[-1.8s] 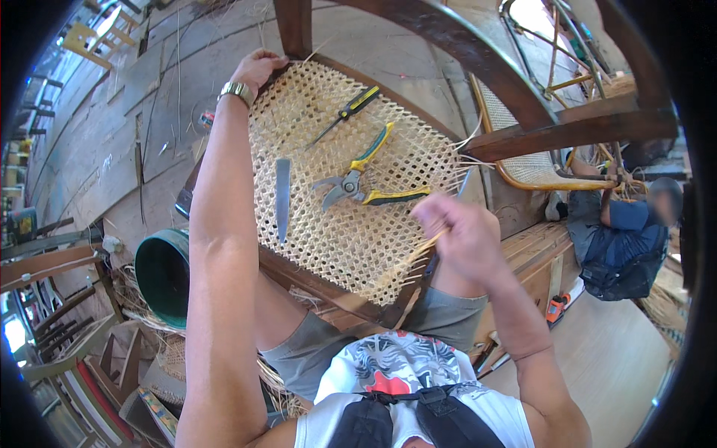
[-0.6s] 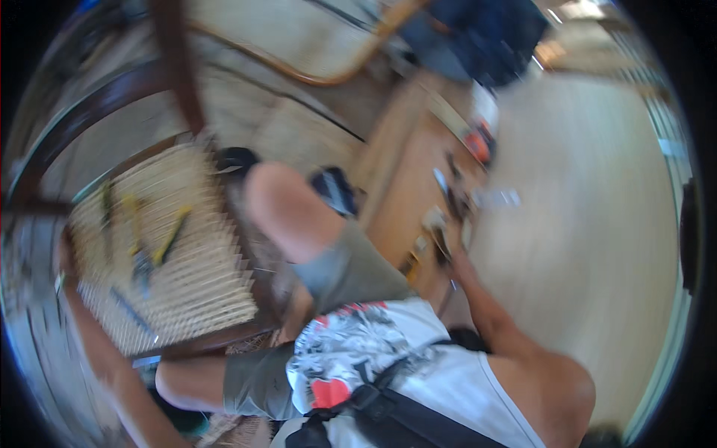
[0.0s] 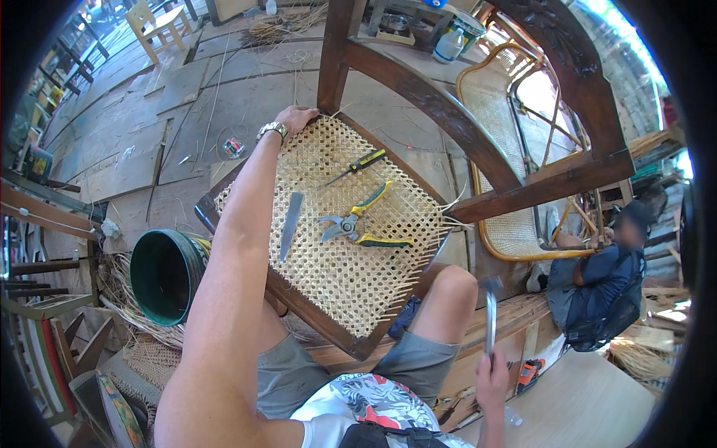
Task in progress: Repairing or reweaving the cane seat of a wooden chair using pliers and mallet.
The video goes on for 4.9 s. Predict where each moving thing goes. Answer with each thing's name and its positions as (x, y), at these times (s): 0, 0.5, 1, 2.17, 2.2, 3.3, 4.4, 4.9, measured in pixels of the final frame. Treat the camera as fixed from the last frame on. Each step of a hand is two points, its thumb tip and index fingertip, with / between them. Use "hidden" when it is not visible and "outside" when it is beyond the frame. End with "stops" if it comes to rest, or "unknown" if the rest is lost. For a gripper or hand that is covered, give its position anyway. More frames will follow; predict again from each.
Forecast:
metal-shafted hammer: (491, 327) (350, 140) (348, 137) (323, 264) stops
yellow-handled pruning shears: (356, 226) (356, 226) (356, 226) (356, 226) (356, 226) (361, 219) (386, 130) (388, 132)
right hand: (480, 360)/(480, 357) (362, 173)/(365, 161) (365, 167)/(365, 151) (369, 205)/(374, 197) (371, 186)/(376, 181) (387, 233)/(385, 204) (395, 150)/(390, 132) (388, 149)/(393, 135)

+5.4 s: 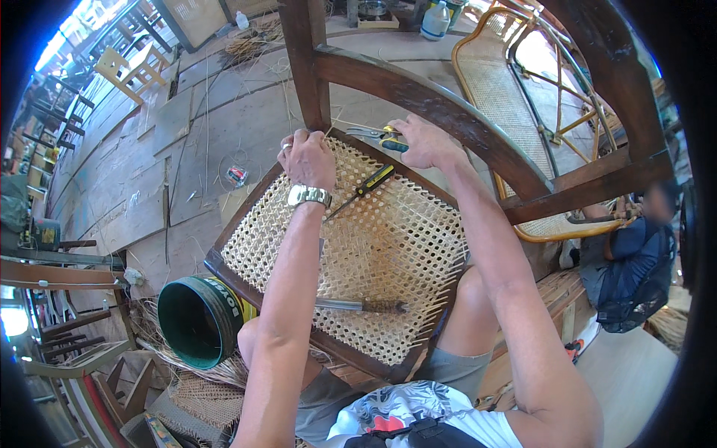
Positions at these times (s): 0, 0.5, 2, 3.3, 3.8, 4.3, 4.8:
yellow-handled pruning shears: (387, 138) (379, 135) (377, 140) (389, 276) stops
right hand: (409, 155)/(395, 127) (397, 148)/(383, 126) (396, 161)/(386, 147) (332, 133)/(330, 128) (334, 141)/(331, 134) (336, 141)/(330, 131) (335, 148)/(331, 135)

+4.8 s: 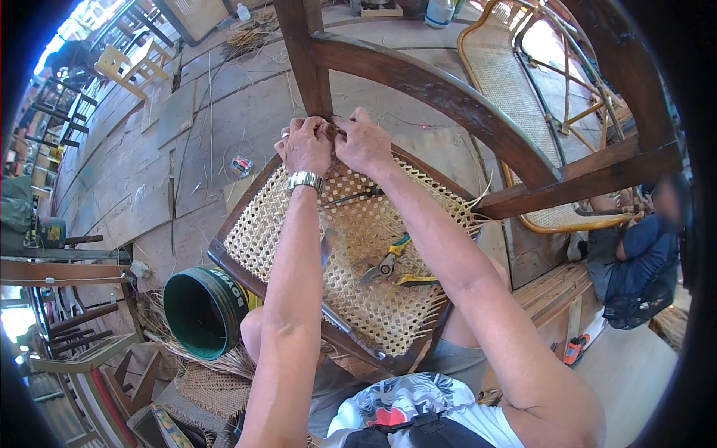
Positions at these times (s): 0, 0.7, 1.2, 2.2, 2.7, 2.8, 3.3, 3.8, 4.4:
left hand: (324, 129)/(324, 125) (325, 129)/(323, 126) (325, 129)/(321, 125) (316, 126)/(307, 125) (316, 128)/(308, 125) (321, 129)/(312, 130) (325, 128)/(311, 132) (326, 127)/(313, 130) (324, 124)/(315, 122)

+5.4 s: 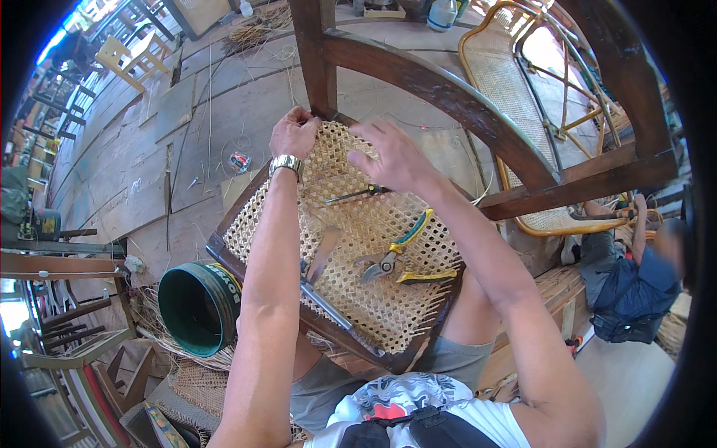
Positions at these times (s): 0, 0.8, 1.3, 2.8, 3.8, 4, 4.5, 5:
right hand: (350, 162)/(354, 137) (328, 127)/(326, 119) (332, 123)/(334, 122) stops

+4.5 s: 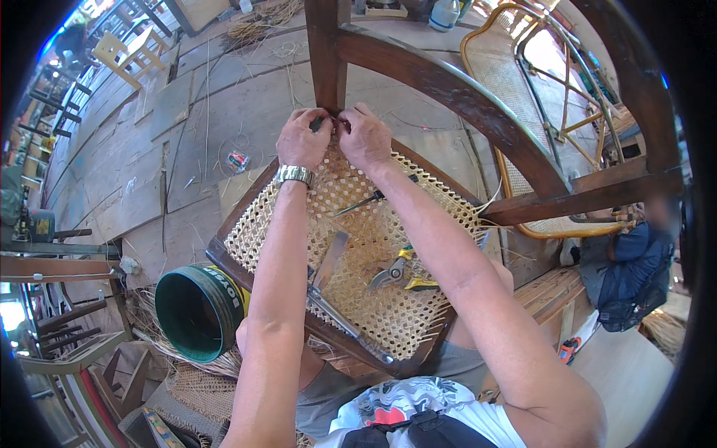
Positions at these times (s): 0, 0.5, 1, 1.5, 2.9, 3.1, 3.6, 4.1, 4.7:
yellow-handled pruning shears: (402, 270) (402, 270) (402, 270) (402, 270) (396, 264) (396, 265) (383, 259) (397, 181) (361, 142)
thin cane strand: (336, 122) (335, 120) hidden hidden hidden hidden (321, 116) stops
left hand: (328, 120)/(324, 113) (329, 119)/(327, 112) (330, 119)/(327, 111) (329, 114)/(326, 109) (322, 119)/(313, 114) (322, 119)/(317, 114) (307, 114)/(302, 107) (310, 105)/(309, 110) (317, 112)/(312, 113)
right hand: (341, 122)/(344, 119) (341, 124)/(344, 119) (342, 119)/(348, 115) (404, 275)/(389, 235) (414, 286)/(393, 256) (413, 277)/(405, 262) (417, 271)/(420, 261) (421, 211)/(401, 189) (346, 143)/(351, 144)

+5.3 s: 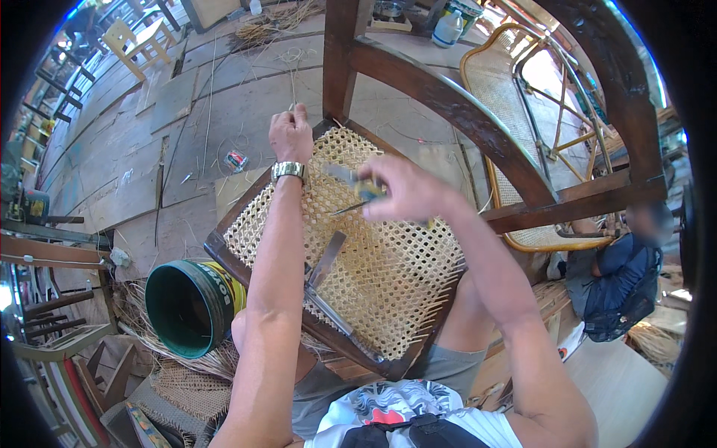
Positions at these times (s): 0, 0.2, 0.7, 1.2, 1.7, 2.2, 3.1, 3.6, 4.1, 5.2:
yellow-handled pruning shears: (365, 188) (358, 249) (362, 255) stops
left hand: (306, 108)/(303, 116) (337, 116)/(327, 116) (331, 123)/(324, 121) (332, 124)/(328, 121) (326, 124)/(326, 118) (328, 135)/(335, 115) (333, 136)/(335, 120) (332, 131)/(333, 121) (325, 139)/(325, 124) (329, 126)/(314, 122)
right hand: (369, 209)/(368, 181) (372, 255)/(367, 215) (349, 131)/(349, 124) (343, 128)/(341, 124) (345, 130)/(346, 126) (347, 127)/(349, 124) (342, 125)/(348, 125) (346, 128)/(362, 118) (338, 130)/(353, 124) (339, 128)/(349, 125)

